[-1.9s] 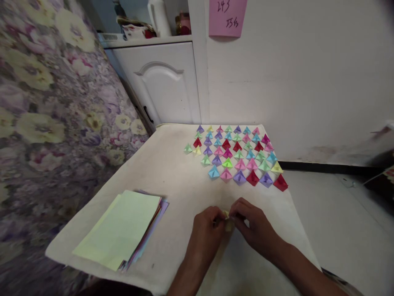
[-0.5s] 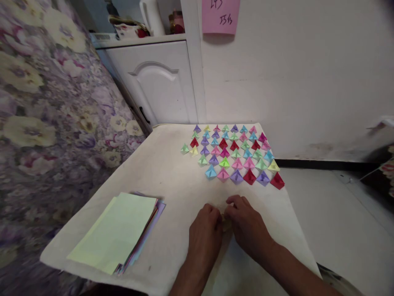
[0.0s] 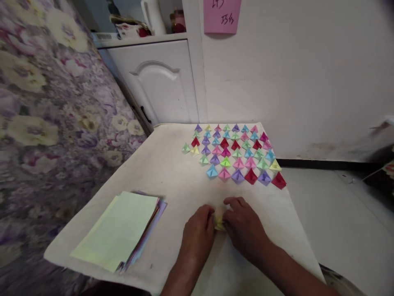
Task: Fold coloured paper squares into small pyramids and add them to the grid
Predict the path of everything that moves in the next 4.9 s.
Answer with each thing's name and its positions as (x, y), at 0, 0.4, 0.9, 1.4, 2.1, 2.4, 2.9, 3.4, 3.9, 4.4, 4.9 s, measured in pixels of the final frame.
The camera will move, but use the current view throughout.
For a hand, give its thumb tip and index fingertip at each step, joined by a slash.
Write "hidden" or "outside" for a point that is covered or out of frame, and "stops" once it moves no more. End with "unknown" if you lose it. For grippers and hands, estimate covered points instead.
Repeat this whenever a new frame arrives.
yellow folded paper pyramid: (219, 223) (217, 220) (217, 223) (217, 223) (218, 220) (219, 214) (226, 215) (225, 217) (226, 220) (224, 224) (226, 225)
left hand: (211, 217)/(216, 216) (210, 216)/(217, 214) (209, 219)/(217, 220) (211, 226)/(217, 227) (208, 225)/(216, 221) (212, 212)/(216, 208) (218, 205)/(227, 200) (221, 207)/(231, 209) (218, 207)/(224, 214) (217, 227)/(225, 221) (220, 229)/(229, 227)
right hand: (229, 220)/(226, 225) (226, 217)/(224, 224) (225, 217)/(223, 226) (224, 218)/(223, 224) (225, 217)/(222, 223) (228, 212)/(227, 216) (231, 213)/(234, 214) (234, 220)/(222, 219) (234, 218)/(233, 225) (232, 221)/(231, 226) (230, 219)/(231, 229)

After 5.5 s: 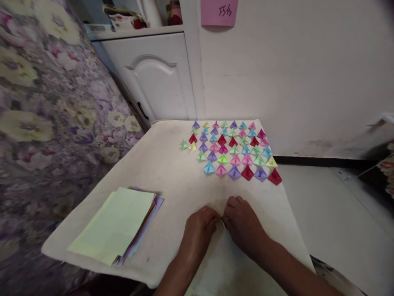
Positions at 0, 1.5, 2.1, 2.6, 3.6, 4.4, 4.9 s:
yellow folded paper pyramid: (222, 220) (225, 215) (230, 215) (219, 204) (196, 169) stops
left hand: (216, 220)/(223, 224) (216, 214)/(222, 216) (224, 212)/(229, 214) (214, 204)/(216, 209) (191, 170)/(192, 174) (191, 180)/(191, 174) (192, 177)/(195, 175)
right hand: (227, 216)/(227, 223) (233, 213)/(232, 222) (250, 194)/(243, 194) (248, 194)/(242, 196) (236, 209)/(230, 214) stops

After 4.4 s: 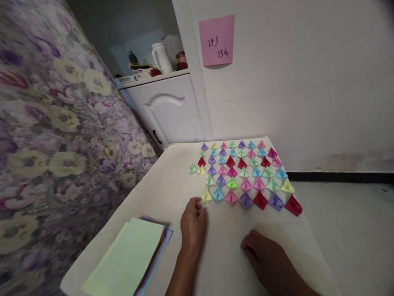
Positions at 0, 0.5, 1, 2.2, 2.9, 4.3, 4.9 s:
left hand: (202, 210)/(202, 201) (203, 205)/(206, 203) (203, 203)/(207, 202) (203, 203)/(206, 199) (188, 220)/(189, 225) (152, 268)/(146, 253) (152, 264)/(147, 255)
right hand: (250, 247)/(246, 255) (249, 247)/(245, 255) (249, 247)/(246, 255) (251, 249)/(245, 254) (248, 249)/(245, 257) (242, 256)/(246, 261) (243, 253)/(245, 257)

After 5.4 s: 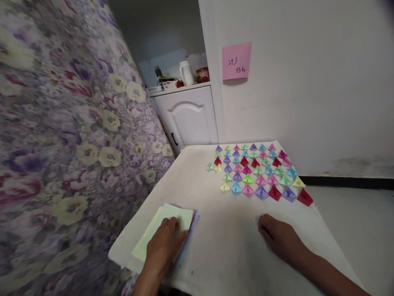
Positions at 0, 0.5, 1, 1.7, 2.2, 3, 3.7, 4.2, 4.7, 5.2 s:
light green paper square: (166, 229) (166, 229) (169, 230) (157, 220) (263, 251) (281, 274) (279, 252) (260, 240) (260, 238) (263, 244)
left hand: (186, 230)/(181, 228) (189, 233)/(182, 227) (186, 232)/(181, 229) (157, 222)/(159, 220) (265, 286)/(265, 286) (249, 262)/(248, 253) (249, 256)/(241, 230) (248, 258)/(247, 251) (253, 261)/(253, 259) (250, 255)/(245, 255)
right hand: (265, 228)/(266, 233) (264, 231)/(265, 235) (264, 232)/(266, 236) (265, 231)/(266, 235) (277, 234)/(262, 246) (290, 261)/(275, 251) (297, 246)/(281, 236) (303, 243)/(283, 221) (290, 261)/(288, 257) (286, 252)/(294, 258)

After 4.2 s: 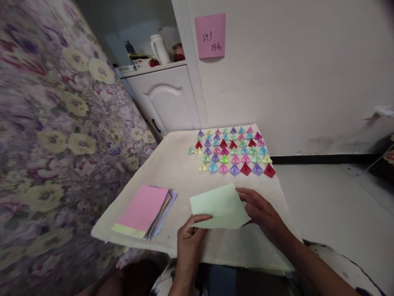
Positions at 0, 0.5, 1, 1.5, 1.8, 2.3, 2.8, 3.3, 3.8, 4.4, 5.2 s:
light green paper square: (219, 208) (218, 207) (220, 211) (220, 212) (219, 213) (215, 215) (212, 216) (210, 216) (207, 220) (210, 221) (213, 218)
left hand: (208, 223)/(209, 218) (211, 224)/(212, 223) (209, 220)/(206, 221) (210, 220)/(193, 202) (213, 218)/(213, 207) (217, 217)/(218, 214) (216, 219)/(217, 217) (210, 216)/(216, 217) (213, 217)/(207, 205) (216, 221)/(216, 216) (221, 222)/(230, 233)
right hand: (247, 205)/(238, 191) (237, 220)/(237, 217) (236, 214)/(242, 218) (234, 214)/(238, 190) (231, 217)/(233, 199) (232, 213)/(232, 213) (231, 216)/(234, 219) (229, 218)/(233, 222) (234, 217)/(230, 208) (234, 230)/(223, 229) (231, 220)/(240, 224)

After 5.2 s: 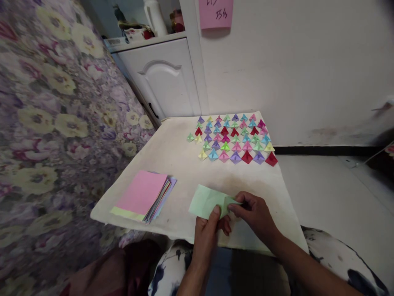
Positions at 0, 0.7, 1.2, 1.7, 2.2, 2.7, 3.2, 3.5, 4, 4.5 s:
light green paper square: (212, 204) (213, 204) (213, 204) (213, 206) (213, 204) (215, 200) (220, 200) stops
left hand: (221, 208)/(230, 219) (220, 208)/(230, 223) (221, 208)/(232, 227) (225, 210)/(229, 224) (224, 208)/(227, 222) (222, 208)/(224, 221) (221, 212)/(219, 201) (228, 211)/(230, 215) (226, 207)/(227, 212) (225, 207)/(224, 211)
right hand: (231, 206)/(240, 210) (231, 205)/(240, 211) (231, 204)/(239, 211) (231, 206)/(238, 211) (233, 203)/(238, 208) (236, 201)/(237, 189) (235, 207)/(234, 198) (240, 210)/(237, 206) (242, 208)/(245, 213) (242, 207)/(246, 211)

